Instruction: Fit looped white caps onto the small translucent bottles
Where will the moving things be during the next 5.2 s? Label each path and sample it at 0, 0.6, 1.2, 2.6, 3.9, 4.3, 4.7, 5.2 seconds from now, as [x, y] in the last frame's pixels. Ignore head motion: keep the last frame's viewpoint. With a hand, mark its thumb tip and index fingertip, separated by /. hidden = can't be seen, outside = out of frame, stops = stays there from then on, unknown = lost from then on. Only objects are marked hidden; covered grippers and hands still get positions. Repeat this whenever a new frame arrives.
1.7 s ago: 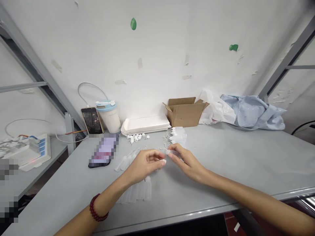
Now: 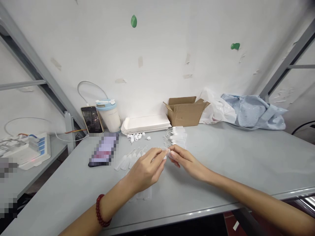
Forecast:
small translucent bottle: [169, 153] [171, 152] [170, 153] [170, 159] [171, 161] [172, 162] [172, 161] [170, 157]
left hand: [163, 161]/[171, 152] [163, 165]/[172, 158] [162, 154]/[167, 150] [167, 156]/[167, 164] [167, 161]/[172, 163] [167, 160]/[167, 170] [167, 161]/[169, 167] [166, 156]/[163, 165]
right hand: [171, 151]/[170, 158] [173, 148]/[168, 152] [172, 151]/[169, 158] [171, 157]/[168, 157] [171, 155]/[170, 157] [170, 156]/[170, 157] [170, 155]/[171, 156] [169, 160]/[164, 157]

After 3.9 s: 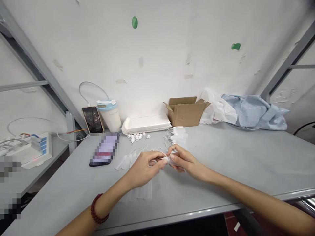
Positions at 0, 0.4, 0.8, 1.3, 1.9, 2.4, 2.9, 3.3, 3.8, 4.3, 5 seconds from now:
small translucent bottle: [171, 161] [172, 162] [172, 161] [170, 157] [171, 160] [171, 160] [172, 156] [178, 150] stops
looped white cap: [166, 159] [167, 160] [167, 160] [163, 157] [165, 160] [165, 160] [166, 154] [173, 147] stops
left hand: [168, 161]/[172, 163] [168, 160]/[167, 170] [167, 161]/[170, 167] [166, 156]/[164, 165] [165, 157]/[166, 164] [166, 159]/[163, 173] [163, 157]/[165, 158] [132, 139]/[135, 139] [133, 140]/[136, 138] [132, 142]/[136, 141] [130, 142]/[134, 141]
right hand: [171, 155]/[170, 157] [171, 156]/[171, 157] [170, 156]/[171, 156] [169, 160]/[165, 157] [169, 160]/[170, 168] [170, 159]/[172, 168] [170, 152]/[176, 163] [177, 144]/[172, 139] [178, 143]/[175, 142] [164, 165]/[156, 160] [160, 166]/[155, 164]

